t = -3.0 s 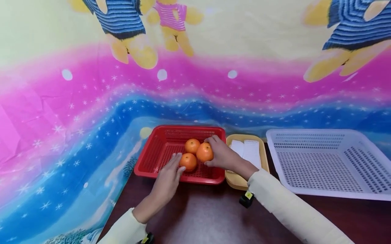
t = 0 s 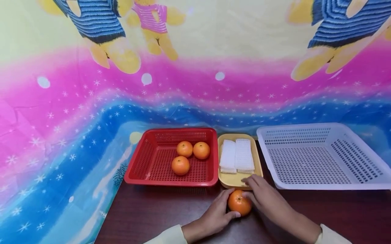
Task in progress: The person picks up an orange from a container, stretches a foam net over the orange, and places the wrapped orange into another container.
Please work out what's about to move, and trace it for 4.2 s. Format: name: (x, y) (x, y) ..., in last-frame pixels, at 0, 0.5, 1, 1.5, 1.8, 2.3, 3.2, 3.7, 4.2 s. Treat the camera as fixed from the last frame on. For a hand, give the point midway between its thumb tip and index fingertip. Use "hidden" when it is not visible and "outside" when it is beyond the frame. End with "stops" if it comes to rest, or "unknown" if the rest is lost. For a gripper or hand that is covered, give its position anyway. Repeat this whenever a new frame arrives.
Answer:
white foam net: (244, 155) (244, 155) (243, 153) (242, 148) (244, 143) (243, 151) (236, 162) (241, 171) (241, 178)
left hand: (240, 201) (240, 201) (240, 201) (239, 201) (239, 202) (237, 194) (234, 164) (238, 168) (240, 172)
right hand: (244, 189) (247, 152) (245, 152) (248, 148) (251, 142) (250, 151) (241, 163) (243, 170) (244, 175)

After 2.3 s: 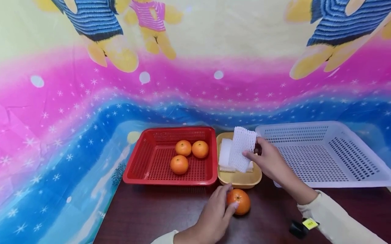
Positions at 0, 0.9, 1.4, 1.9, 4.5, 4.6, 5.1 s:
white foam net: (242, 149) (236, 160) (240, 169) (241, 175) (245, 180) (245, 183) (241, 199)
left hand: (237, 192) (234, 163) (237, 166) (240, 170) (229, 167) (229, 170) (228, 192)
right hand: (249, 150) (240, 161) (242, 168) (243, 173) (257, 171) (256, 176) (253, 189)

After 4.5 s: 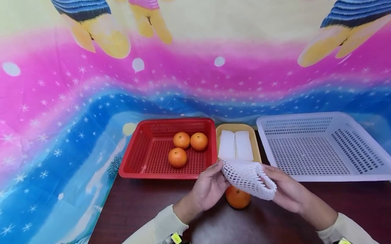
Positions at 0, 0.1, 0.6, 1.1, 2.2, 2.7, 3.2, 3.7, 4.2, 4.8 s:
white foam net: (247, 179) (248, 182) (242, 196) (241, 198) (240, 197) (240, 198) (241, 200) (241, 200) (241, 197) (242, 193)
left hand: (229, 163) (229, 166) (228, 187) (227, 189) (229, 186) (229, 187) (231, 197) (238, 204) (240, 197) (242, 190)
right hand: (259, 168) (258, 173) (254, 184) (251, 188) (254, 185) (251, 189) (249, 202) (248, 203) (248, 201) (253, 193)

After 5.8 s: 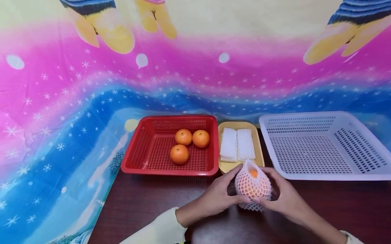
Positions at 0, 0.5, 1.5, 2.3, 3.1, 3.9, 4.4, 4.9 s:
orange: (253, 185) (292, 127) (289, 135) (289, 135) (293, 136) stops
orange: (179, 154) (179, 154) (179, 154) (179, 154) (179, 154) (176, 156) (177, 156) (191, 145)
white foam net: (253, 186) (288, 126) (286, 135) (286, 135) (294, 136) stops
left hand: (249, 179) (289, 175) (300, 175) (301, 178) (167, 166) (160, 167) (159, 167) (173, 156)
right hand: (258, 183) (292, 130) (292, 135) (291, 135) (192, 150) (175, 156) (177, 157) (190, 146)

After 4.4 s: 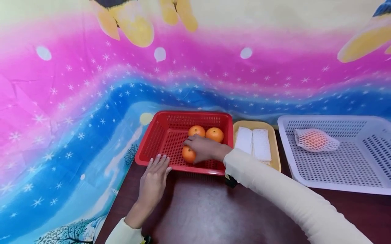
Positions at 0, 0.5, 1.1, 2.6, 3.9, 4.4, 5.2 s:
orange: (190, 153) (206, 143) (246, 161) (255, 203) stops
left hand: (172, 163) (186, 153) (241, 161) (258, 202) stops
right hand: (189, 154) (204, 144) (247, 162) (257, 205) (248, 139) (244, 138) (251, 138)

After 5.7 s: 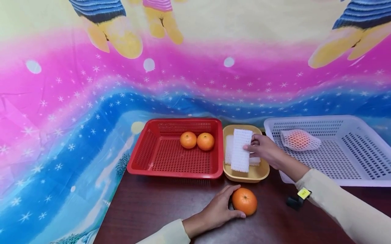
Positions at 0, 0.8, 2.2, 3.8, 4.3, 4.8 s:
white foam net: (241, 150) (253, 160) (243, 177) (250, 168) (252, 171) (242, 168)
left hand: (246, 200) (241, 188) (239, 171) (234, 170) (240, 179) (226, 162)
right hand: (246, 146) (257, 156) (246, 175) unknown

